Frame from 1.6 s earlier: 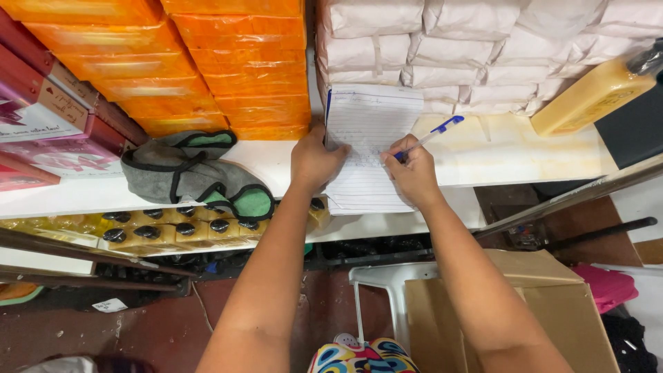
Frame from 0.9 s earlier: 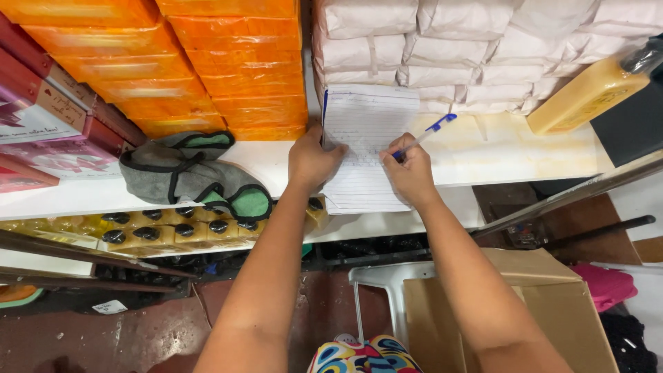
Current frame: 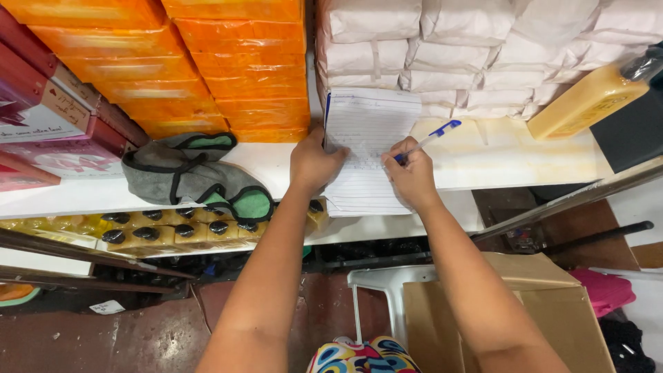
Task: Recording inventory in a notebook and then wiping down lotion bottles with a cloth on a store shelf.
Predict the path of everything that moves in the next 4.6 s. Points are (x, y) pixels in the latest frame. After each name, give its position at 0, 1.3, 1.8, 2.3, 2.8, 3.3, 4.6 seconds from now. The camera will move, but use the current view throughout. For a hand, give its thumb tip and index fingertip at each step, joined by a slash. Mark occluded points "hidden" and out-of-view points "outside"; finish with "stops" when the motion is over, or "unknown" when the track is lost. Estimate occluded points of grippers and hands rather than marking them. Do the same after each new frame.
white lined notebook: (370, 151) (365, 153) (371, 153) (373, 153) (347, 157) (190, 169) outside
blue and clear pen: (426, 141) (408, 138) (413, 135) (401, 125) (357, 127) (181, 157) outside
left hand: (346, 152)/(329, 139) (331, 137)/(323, 135) (331, 136)/(326, 142) (345, 148)/(329, 144) (313, 161)/(307, 157) (143, 180)/(141, 175) outside
right hand: (382, 157)/(392, 158) (407, 147)/(397, 166) (398, 149)/(401, 165) (390, 152)/(400, 166) (356, 161)/(355, 168) (220, 192)/(222, 170) outside

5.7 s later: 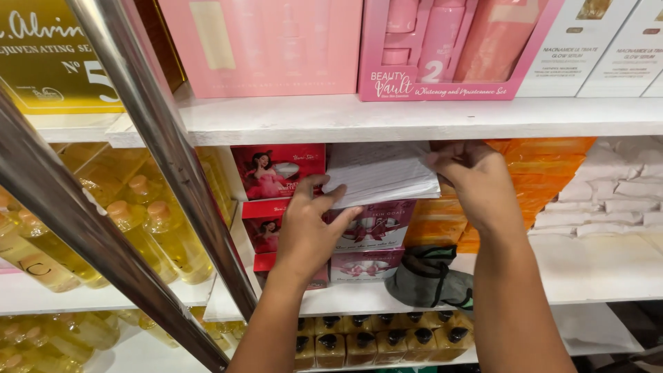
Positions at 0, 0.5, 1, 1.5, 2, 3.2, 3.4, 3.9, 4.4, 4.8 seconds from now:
white lined notebook: (381, 174) (380, 170) (405, 154) (334, 170) stops
blue and clear pen: (427, 157) (389, 177) (340, 158) (345, 173) stops
grey and green cloth: (430, 280) (430, 280) (430, 280) (430, 280) (430, 280) (430, 280) (430, 280) (438, 273) (471, 262) (544, 284)
left hand: (358, 211)/(342, 187) (367, 207)/(350, 185) (348, 218)/(339, 187) (349, 227)/(337, 185) (432, 255)/(428, 198) (536, 296)/(537, 245) (524, 302)/(529, 249) (477, 305)/(465, 275) (512, 265)/(494, 267) (607, 290)/(582, 272)
right hand: (433, 161)/(436, 158) (395, 188)/(409, 190) (344, 173)/(353, 166) (363, 198)/(368, 179) (439, 257)/(472, 210) (537, 297)/(560, 249) (530, 302)/(550, 253) (516, 311)/(538, 261) (516, 327)/(546, 259) (573, 304)/(600, 263)

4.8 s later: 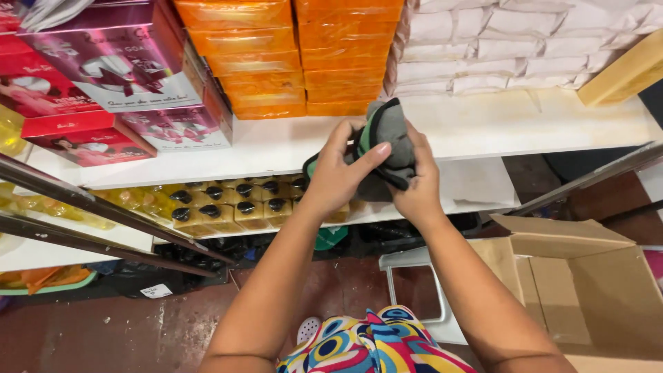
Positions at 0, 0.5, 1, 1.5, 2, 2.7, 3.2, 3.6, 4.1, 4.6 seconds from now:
grey and green cloth: (375, 153) (401, 149) (365, 182) (352, 195) (359, 194) (363, 188) (383, 208) (413, 170) (547, 125) (410, 150)
yellow lotion pump bottle: hidden hidden hidden (338, 211) (343, 211) (339, 207) (365, 247) (360, 192) (370, 199) (403, 235)
left hand: (385, 149)/(375, 132) (373, 186)/(370, 181) (331, 200)/(335, 192) (328, 179)/(326, 173) (326, 168)/(329, 165) (321, 208)/(319, 214) (354, 175)/(351, 186) (354, 177)/(355, 146) (344, 166)/(363, 163) (406, 180)/(399, 154)
right hand: (380, 169)/(402, 121) (406, 165)/(405, 130) (364, 192)/(369, 176) (358, 206)/(359, 185) (365, 207)/(368, 185) (362, 208)/(378, 183) (398, 243)/(369, 222) (378, 197)/(396, 147) (602, 134)/(532, 90) (393, 222)/(402, 174)

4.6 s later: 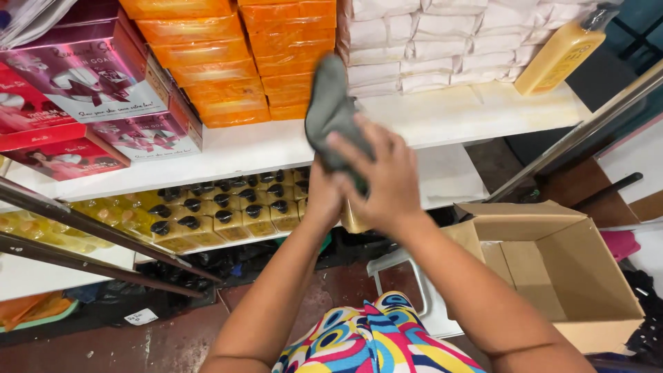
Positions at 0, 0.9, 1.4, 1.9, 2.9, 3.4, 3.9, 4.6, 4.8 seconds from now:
grey and green cloth: (334, 119) (396, 167) (414, 162) (397, 170) (379, 204) (386, 149) (325, 160) (295, 123) (301, 124)
yellow lotion pump bottle: (352, 202) (350, 151) (375, 119) (359, 145) (332, 141) (349, 156) (275, 139) (225, 150) (235, 148)
left hand: (349, 155)/(343, 135) (330, 117)/(343, 113) (400, 148)/(335, 106) (341, 132)/(368, 129) (346, 146)/(302, 102) (343, 143)/(337, 117) (238, 134)/(278, 111) (194, 128)/(201, 124) (212, 126)/(211, 126)
right hand: (333, 182)/(332, 140) (385, 173)/(388, 147) (383, 177)/(396, 143) (398, 150)/(395, 140) (376, 168)/(375, 162) (384, 132)/(382, 114) (313, 189)/(323, 165) (294, 160)/(287, 120) (295, 146)/(290, 121)

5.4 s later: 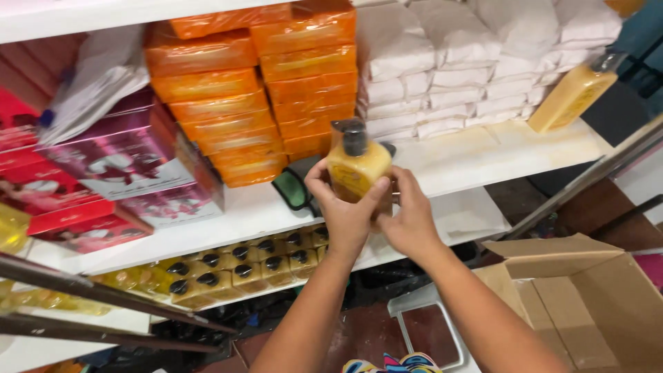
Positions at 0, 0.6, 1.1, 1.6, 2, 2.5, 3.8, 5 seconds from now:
yellow lotion pump bottle: (359, 168) (480, 155) (545, 138) (528, 137) (529, 129) (543, 120) (539, 110) (539, 110)
left hand: (380, 181)/(331, 161) (485, 175)/(466, 146) (528, 190)/(524, 140) (542, 167)/(527, 131) (528, 155)/(506, 125) (529, 151)/(531, 130) (457, 175)/(469, 143) (283, 283)/(273, 257)
right hand: (375, 210)/(385, 169) (499, 173)/(503, 137) (529, 150)/(566, 147) (535, 162)/(564, 138) (516, 154)/(544, 137) (526, 146)/(571, 128) (487, 164)/(523, 136) (307, 282)/(300, 248)

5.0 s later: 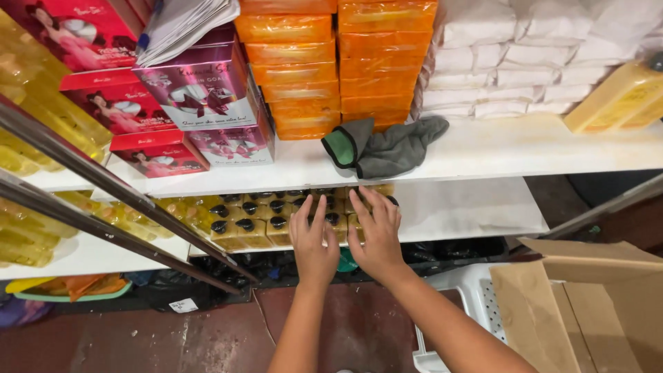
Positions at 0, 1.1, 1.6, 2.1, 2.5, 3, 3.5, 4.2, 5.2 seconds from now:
grey and green cloth: (383, 146) (383, 146) (383, 146) (383, 146) (383, 146) (383, 146) (407, 139) (440, 155) (491, 155)
yellow lotion pump bottle: hidden hidden (303, 201) (304, 197) (326, 232) (367, 227) (363, 195) (367, 170) (453, 180)
left hand: (328, 225)/(323, 197) (278, 228)/(268, 202) (282, 229)/(263, 201) (287, 232)/(269, 200) (317, 246)/(313, 198) (367, 228)/(368, 203) (323, 174)/(376, 170) (341, 148)/(367, 150) (432, 148)/(446, 150)
right hand: (353, 227)/(353, 192) (286, 225)/(293, 199) (307, 181)/(302, 177) (316, 209)/(314, 208) (349, 228)/(352, 232) (386, 224)/(387, 199) (389, 159)/(415, 122) (441, 158)/(462, 141) (505, 150)/(487, 137)

